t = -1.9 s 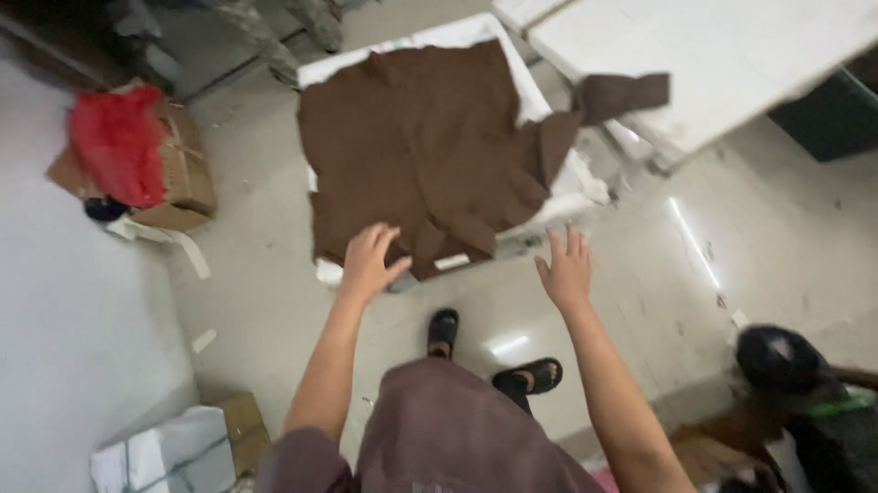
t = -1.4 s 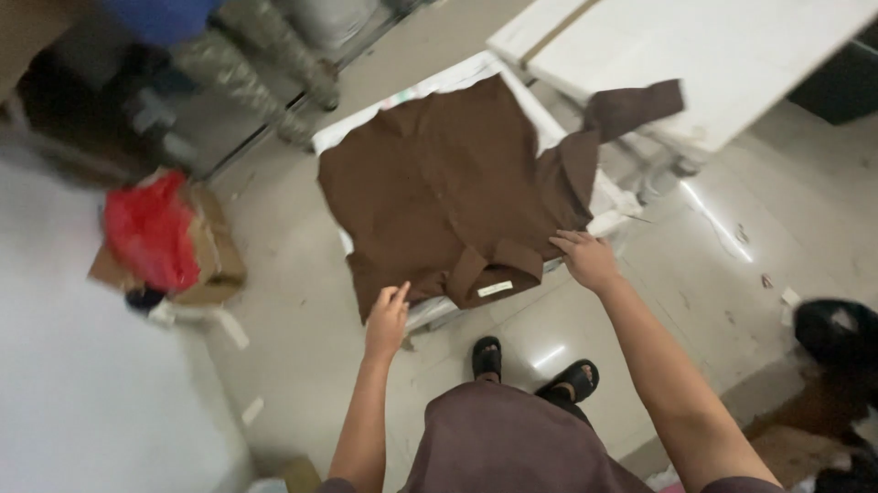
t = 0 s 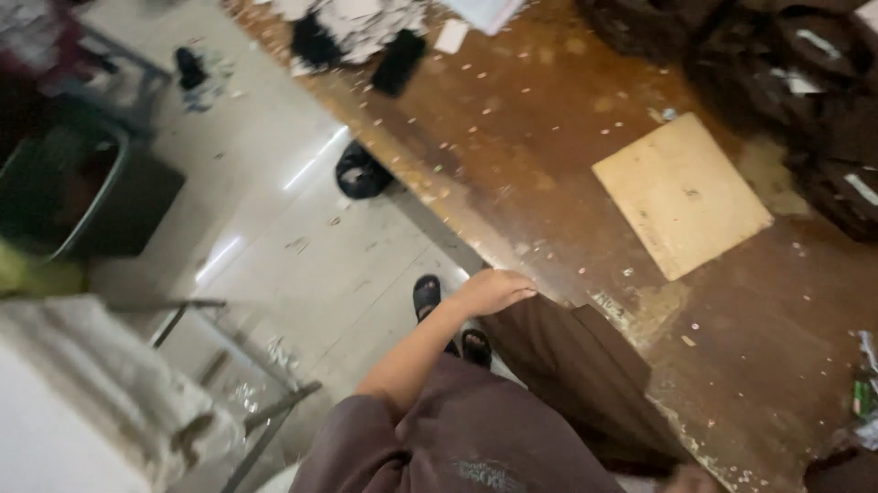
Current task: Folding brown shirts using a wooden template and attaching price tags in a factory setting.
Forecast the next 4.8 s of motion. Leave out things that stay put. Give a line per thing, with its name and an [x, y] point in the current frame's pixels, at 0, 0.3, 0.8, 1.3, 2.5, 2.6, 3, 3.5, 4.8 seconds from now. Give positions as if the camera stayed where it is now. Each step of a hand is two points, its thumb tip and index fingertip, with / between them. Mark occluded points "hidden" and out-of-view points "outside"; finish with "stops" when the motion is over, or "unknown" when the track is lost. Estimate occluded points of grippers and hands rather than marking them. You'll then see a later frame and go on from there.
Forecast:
brown shirt: [583, 377] [639, 267] [535, 171] [570, 176] [564, 164] [568, 171] [584, 138] [558, 155] [559, 190]
wooden folding board: [682, 194] [682, 194] [682, 194] [682, 194] [779, 232] [791, 237] [497, 146] [457, 103] [455, 86]
left hand: [530, 292]/[536, 291] [483, 202]/[488, 205] [447, 128]/[448, 106] [544, 82]/[543, 66] [603, 169]/[614, 157] [547, 156]/[552, 145] [392, 125]/[397, 121] [385, 102]/[387, 96] [419, 105]/[417, 81]
right hand: [681, 460]/[685, 461] [801, 215]/[806, 199] [552, 160]/[567, 140] [643, 159]/[665, 146] unknown

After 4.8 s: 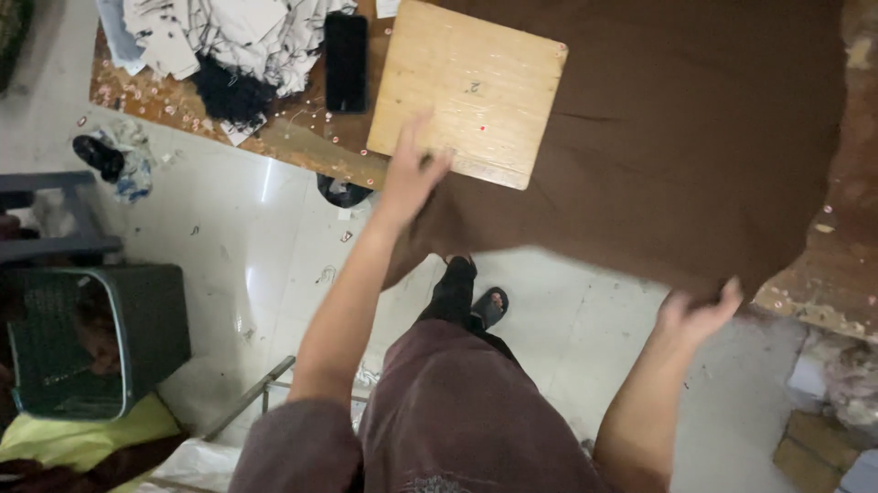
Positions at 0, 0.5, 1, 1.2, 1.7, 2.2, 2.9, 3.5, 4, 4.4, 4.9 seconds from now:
brown shirt: [645, 151] [651, 119] [624, 65] [632, 72] [666, 79] [653, 69] [604, 103] [583, 98] [564, 101] [556, 115] [607, 128]
left hand: [450, 151]/[424, 113] [407, 174]/[382, 157] [491, 159]/[502, 141] [513, 149]/[514, 131] [482, 78]/[477, 82] outside [471, 97]/[468, 81] [447, 88]/[451, 89] [475, 108]/[480, 94] [482, 123]/[481, 111] [675, 203]/[656, 171]
right hand: [739, 270]/[739, 254] [739, 250]/[759, 251] [523, 142]/[532, 118] outside [816, 148]/[837, 137] outside [721, 117]/[730, 102] [612, 187]/[593, 180] outside [517, 60]/[532, 19] [759, 156]/[765, 120]

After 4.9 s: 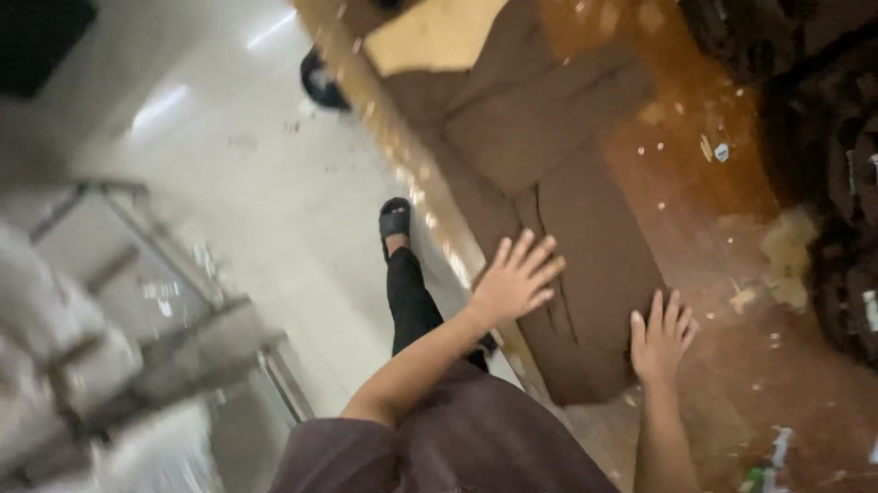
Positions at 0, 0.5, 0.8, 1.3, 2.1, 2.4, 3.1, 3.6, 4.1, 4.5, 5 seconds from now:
brown shirt: [556, 199] [557, 181] [556, 181] [547, 188] [535, 162] [523, 144] [514, 135] [562, 131] [503, 141] [499, 130] [498, 120]
wooden folding board: [432, 34] [432, 34] [432, 34] [432, 34] [432, 34] [432, 34] [432, 34] [538, 106] [517, 249] [529, 230] [618, 289]
left hand: [553, 294]/[560, 259] [583, 447]/[600, 388] [558, 428]/[587, 390] [545, 362]/[555, 344] [548, 362]/[533, 328] [520, 311]/[537, 287] [383, 75]/[367, 79] [381, 121]/[384, 108] [436, 237]/[433, 228] [458, 227]/[444, 219] [470, 224]/[462, 221]
right hand: [632, 310]/[655, 289] [668, 344]/[694, 334] [658, 329]/[672, 316] [655, 305]/[672, 291] [603, 332]/[594, 311] [592, 265]/[584, 253] [516, 14]/outside [586, 68]/[612, 56] [564, 184]/[565, 167] [542, 240]/[542, 246] [680, 343]/[679, 337]

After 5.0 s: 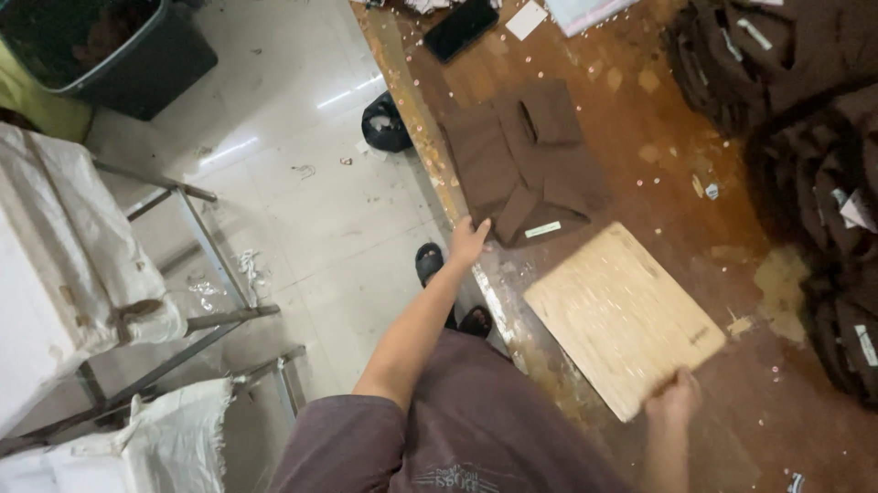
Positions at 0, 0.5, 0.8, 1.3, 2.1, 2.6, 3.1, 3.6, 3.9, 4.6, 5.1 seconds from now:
brown shirt: [521, 162] [531, 156] [530, 150] [542, 174] stops
wooden folding board: [624, 319] [665, 293] stops
white price tag: [525, 19] [525, 19] [525, 19] [525, 19] [418, 37] [417, 50] [477, 140] [494, 217] [503, 209] [504, 223] [507, 145]
left hand: [487, 219]/[481, 221] [467, 169]/[455, 163] [451, 86]/[443, 93] [438, 0]/[442, 5] [404, 7]/[405, 19] [403, 20]/[406, 31] [470, 113]/[473, 118] [489, 205]/[486, 210] [503, 201]/[500, 203] [501, 217]/[495, 220] [503, 133]/[502, 124]
right hand: [677, 358]/[676, 355] [541, 165]/[570, 137] [534, 78]/[541, 74] [509, 6]/outside outside outside [508, 121]/[508, 126] [529, 204]/[526, 206] [519, 196]/[515, 198] [580, 174]/[578, 178] [518, 149]/[518, 153]

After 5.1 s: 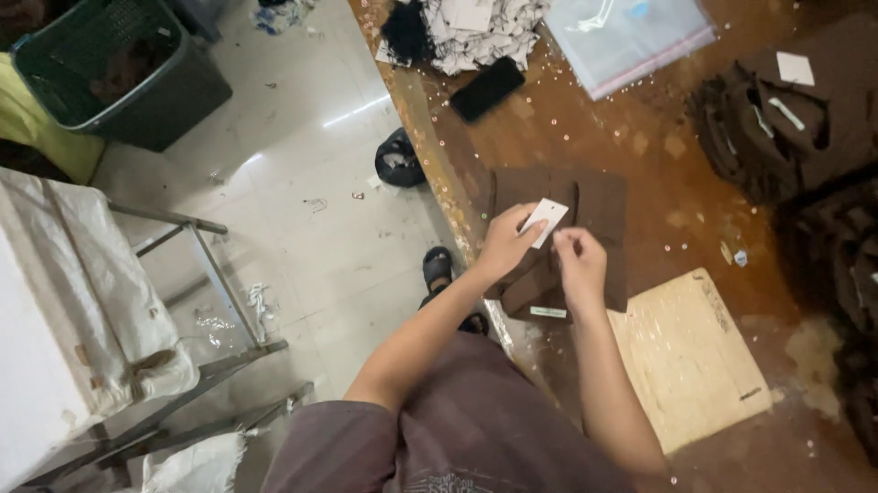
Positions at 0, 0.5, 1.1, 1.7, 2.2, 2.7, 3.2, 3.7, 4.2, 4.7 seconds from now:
white price tag: [545, 222] [543, 219] [575, 291] [599, 347] [580, 348] [565, 346] [550, 345] [547, 336] stops
left hand: [546, 221]/[544, 208] [544, 222]/[552, 213] [556, 313]/[562, 305] [544, 305]/[548, 299] [555, 309]/[558, 312] [555, 275]/[551, 277] [550, 273]/[556, 245] [559, 304]/[585, 284] stops
right hand: [560, 233]/[559, 236] [559, 220]/[557, 218] [641, 267]/[639, 274] [557, 311]/[551, 318] [548, 313]/[547, 310] [549, 329]/[551, 319] [559, 331]/[559, 328] [565, 312]/[567, 306] stops

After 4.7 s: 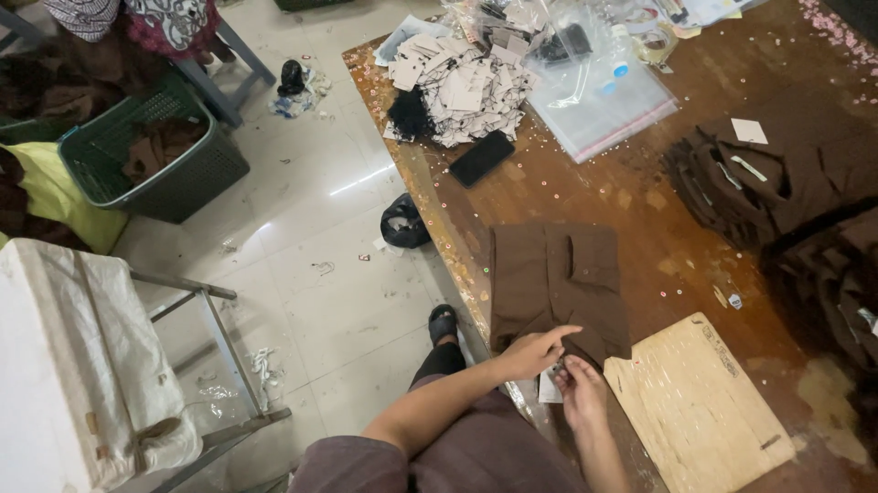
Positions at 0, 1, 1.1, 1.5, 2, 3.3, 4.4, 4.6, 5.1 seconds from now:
brown shirt: [557, 288] [557, 288] [557, 288] [557, 289] [557, 289] [557, 289] [601, 211] [597, 212] [786, 220]
white price tag: [550, 388] [547, 382] [548, 382] [537, 384] [543, 309] [562, 265] [584, 237] [585, 243] [758, 256]
left hand: [559, 348]/[580, 328] [561, 362]/[570, 347] [552, 362]/[562, 349] [531, 353]/[537, 343] [515, 363]/[526, 346] [517, 317]/[526, 290] [558, 221]/[536, 201] [559, 229]/[535, 209] [749, 213]/[749, 190]
right hand: [567, 362]/[567, 355] [573, 370]/[562, 377] [561, 382]/[571, 387] [541, 396]/[542, 391] [547, 342]/[542, 340] [571, 285]/[577, 274] [630, 245]/[647, 262] [627, 240]/[641, 257] [827, 277]/[868, 276]

